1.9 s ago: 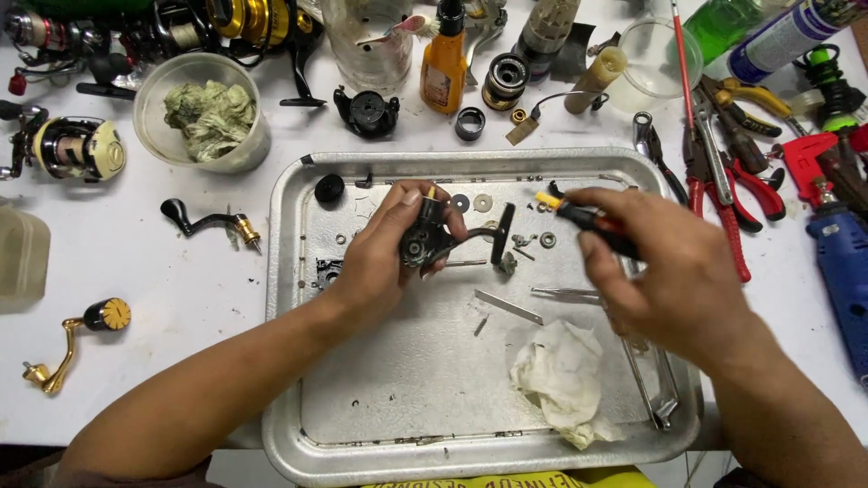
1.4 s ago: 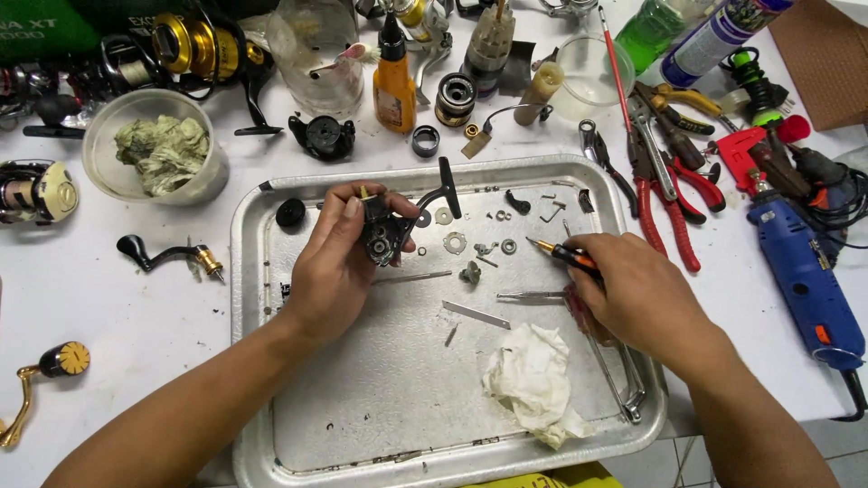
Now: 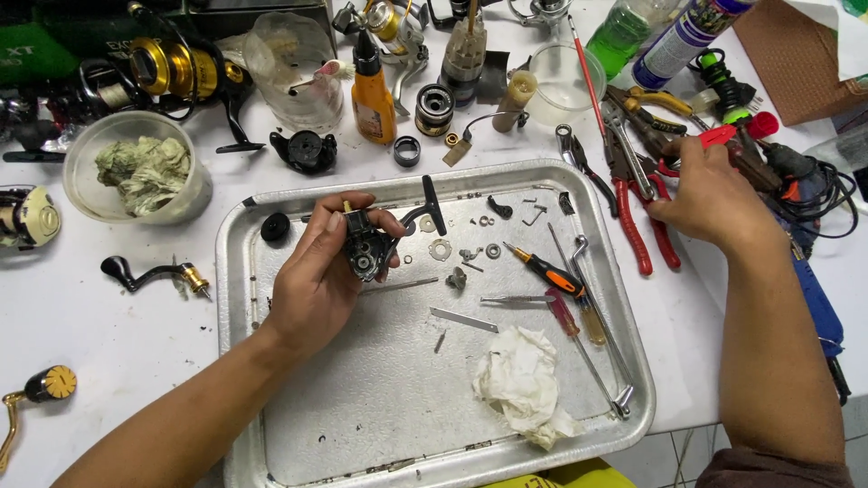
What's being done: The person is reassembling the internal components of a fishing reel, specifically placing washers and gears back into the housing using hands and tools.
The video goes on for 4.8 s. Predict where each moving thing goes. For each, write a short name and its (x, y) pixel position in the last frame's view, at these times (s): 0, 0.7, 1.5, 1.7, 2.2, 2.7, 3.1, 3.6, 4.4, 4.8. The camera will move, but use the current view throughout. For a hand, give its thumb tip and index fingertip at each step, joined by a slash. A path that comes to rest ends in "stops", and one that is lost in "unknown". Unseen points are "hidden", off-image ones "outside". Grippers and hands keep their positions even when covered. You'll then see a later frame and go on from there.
black fishing reel body: (366, 248) (356, 252) (348, 246) (345, 238) (348, 230) (347, 234) stops
small red and black needle-nose pliers: (648, 169) (540, 233) (423, 229) (420, 228) (419, 227) (410, 229) stops
left hand: (337, 218)/(368, 205) (330, 222)/(361, 204) (329, 240)/(332, 209) (334, 244)/(319, 218) (347, 248)/(329, 223) (327, 245)/(323, 225) (326, 244)/(336, 224) (327, 243)/(337, 220) (325, 243)/(332, 224) (332, 247)/(342, 225)
right hand: (647, 209)/(674, 151) (543, 225)/(534, 193) (454, 213)/(442, 201) (453, 212)/(439, 200) (454, 210)/(447, 199) (451, 211)/(442, 204) (441, 209)/(439, 209) (444, 218)/(439, 227) (450, 215)/(442, 213) (450, 209)/(443, 209)

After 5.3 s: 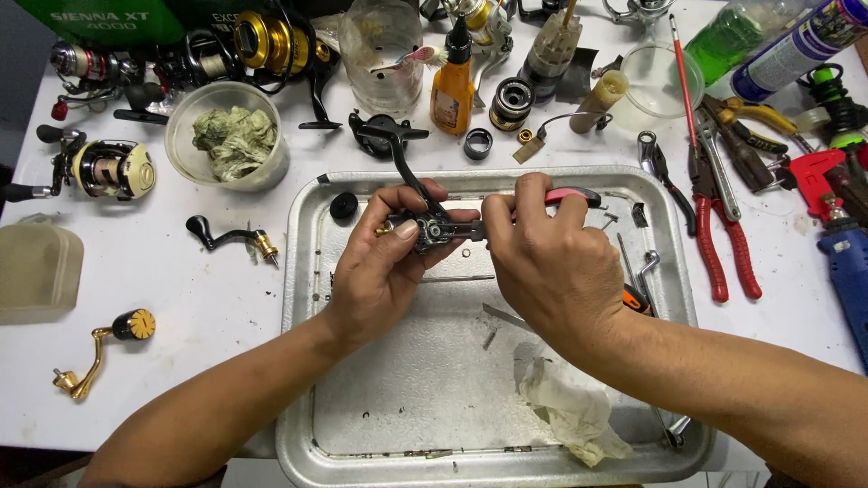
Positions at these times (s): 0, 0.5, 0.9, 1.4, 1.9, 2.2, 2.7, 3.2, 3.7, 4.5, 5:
black fishing reel body: (431, 228) (432, 224) (444, 242) (455, 265) (459, 276) (459, 276) (458, 285) (461, 291) (423, 201) (391, 190) (400, 191)
small red and black needle-nose pliers: (487, 228) (497, 226) (512, 235) (522, 222) (510, 228) (508, 222) (520, 223) (517, 223) (556, 279) (519, 331) (529, 308)
left hand: (413, 228)/(423, 209) (412, 227)/(417, 206) (426, 242)/(432, 212) (450, 259)/(457, 222) (459, 260)/(457, 232) (465, 254)/(461, 223) (471, 264)/(470, 238) (476, 263)/(475, 242) (400, 176)/(400, 134) (359, 153)/(390, 129) (374, 156)/(407, 135)
right hand: (526, 210)/(518, 231) (540, 215)/(530, 220) (558, 214)/(541, 223) (489, 222)/(530, 219) (506, 230)/(525, 249) (492, 226)/(531, 238) (492, 235)/(510, 236) (500, 236)/(507, 241) (554, 296)/(572, 286) (514, 346)/(531, 311) (523, 304)/(537, 286)

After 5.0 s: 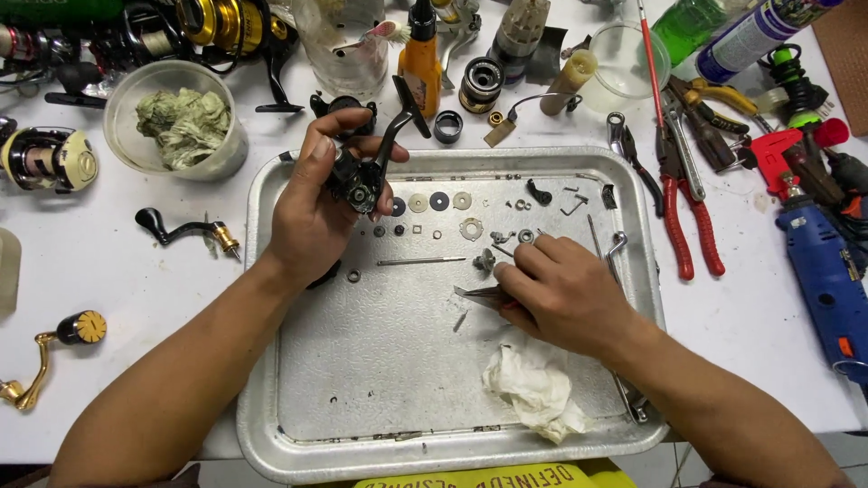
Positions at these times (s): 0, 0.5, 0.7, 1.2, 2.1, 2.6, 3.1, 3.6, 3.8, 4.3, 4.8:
black fishing reel body: (359, 180) (374, 178) (377, 173) (376, 159) (379, 164) (376, 162) (376, 164) (372, 165) (372, 166) (374, 154) (334, 149)
small red and black needle-nose pliers: (499, 297) (516, 254) (514, 244) (525, 236) (493, 270) stops
crumpled white tissue: (533, 386) (533, 386) (533, 386) (533, 386) (543, 308) (567, 318) stops
small metal screwdriver bit: hidden hidden hidden hidden hidden hidden hidden hidden (458, 399) (445, 389) (475, 283)
left hand: (329, 144)/(366, 121) (350, 142)/(389, 118) (356, 137)/(393, 112) (354, 122)/(392, 96) (353, 128)/(393, 125) (354, 127)/(393, 124) (355, 128)/(390, 109) (355, 129)/(391, 118) (354, 128)/(392, 105) (354, 118)/(390, 93) (284, 97)/(344, 76)
right hand: (493, 293)/(506, 275) (499, 254)/(517, 233) (507, 243)/(522, 222) (504, 232)/(518, 205) (550, 304)/(535, 287) (497, 403)/(495, 399) (495, 405)/(485, 389) (473, 403)/(481, 390) (478, 398)/(477, 380) (450, 381)/(462, 375) (488, 297)/(481, 286)

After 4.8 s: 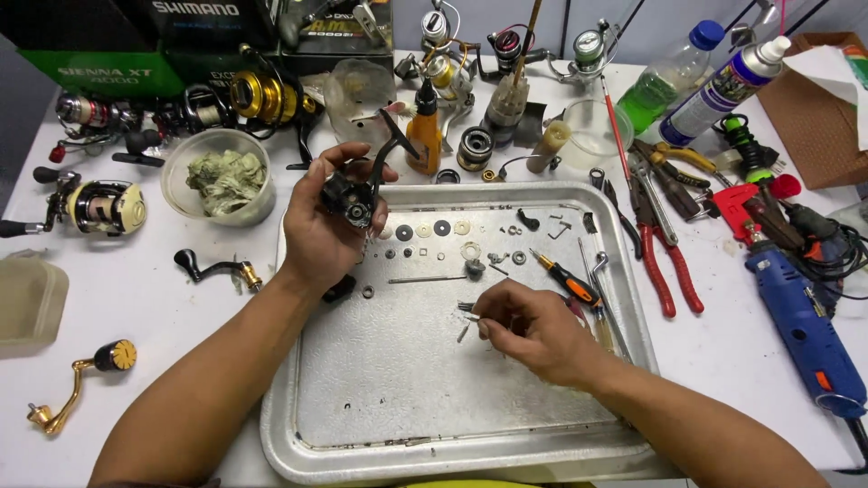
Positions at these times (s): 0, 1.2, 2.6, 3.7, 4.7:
black fishing reel body: (353, 202) (405, 248) (439, 287) (433, 302) (426, 267)
small metal screwdriver bit: (471, 317) (471, 306) (470, 303) (480, 321) (491, 287)
left hand: (316, 162)/(363, 146) (386, 215)/(423, 199) (458, 301)/(458, 301) (461, 316)/(456, 320) (428, 295)/(444, 209)
right hand: (483, 330)/(476, 320) (491, 310)/(476, 303) (479, 303)/(470, 295) (494, 322)/(489, 321) (507, 285)/(503, 281)

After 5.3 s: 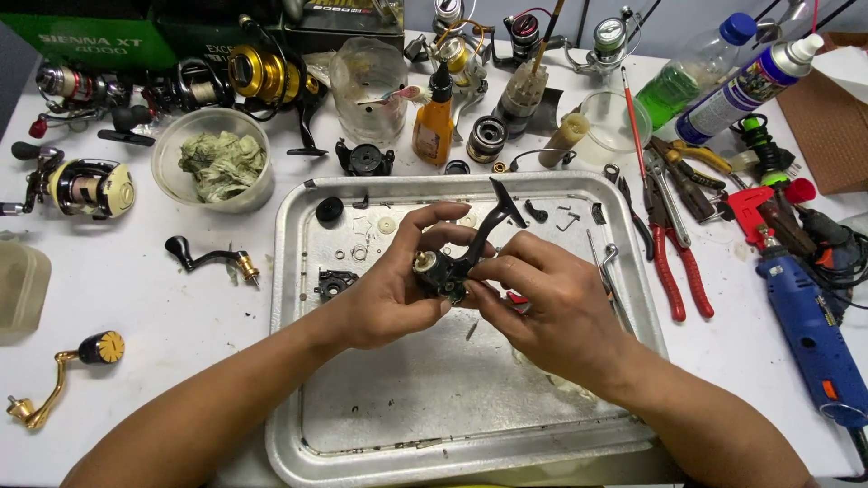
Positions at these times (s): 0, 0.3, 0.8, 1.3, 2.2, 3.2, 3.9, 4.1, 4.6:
black fishing reel body: (443, 274) (442, 270) (439, 271) (437, 269) (437, 271) (440, 278) (439, 278) (439, 276) (412, 236)
left hand: (440, 299)/(458, 210) (440, 299)/(454, 204) (437, 296)/(457, 208) (439, 300)/(455, 205) (436, 303)/(458, 207) (435, 311)/(468, 222) (432, 314)/(474, 229) (434, 310)/(473, 226) (388, 207)/(414, 176)
right hand: (473, 280)/(469, 277) (466, 277)/(467, 275) (450, 285)/(448, 285) (461, 279)/(457, 276) (463, 276)/(459, 271) (464, 277)/(457, 274) (465, 287)/(455, 288) (463, 284)/(456, 280) (458, 366)/(457, 364)

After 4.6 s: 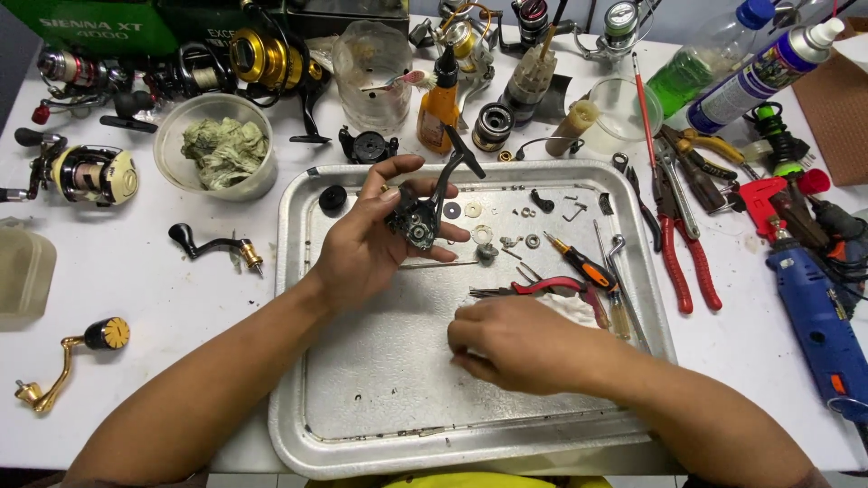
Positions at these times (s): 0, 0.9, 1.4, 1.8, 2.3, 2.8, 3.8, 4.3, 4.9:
black fishing reel body: (418, 224) (441, 226) (439, 228) (436, 232) (440, 244) (449, 255) (446, 259) (446, 263) (446, 256)
small red and black needle-nose pliers: (518, 291) (518, 291) (518, 298) (522, 342) stops
crumpled white tissue: (570, 309) (559, 398) (578, 398) stops
metal tweezers: (534, 278) (534, 278) (534, 278) (534, 278) (531, 288) (497, 269) (482, 255) (475, 260) (483, 256)
left hand: (394, 194)/(421, 163) (409, 212)/(444, 162) (409, 211)/(447, 164) (413, 252)/(442, 188) (415, 266)/(436, 198) (434, 289)/(451, 224) (455, 278)/(458, 246) (449, 284)/(462, 253) (451, 276)/(448, 237)
right hand: (463, 356)/(462, 354) (554, 421)/(580, 409) (536, 328)/(538, 280) (534, 364)/(548, 332) (542, 303)/(549, 278) (518, 274)/(510, 269) (498, 260)/(493, 256) (490, 265)/(493, 266) (494, 260)/(483, 256)

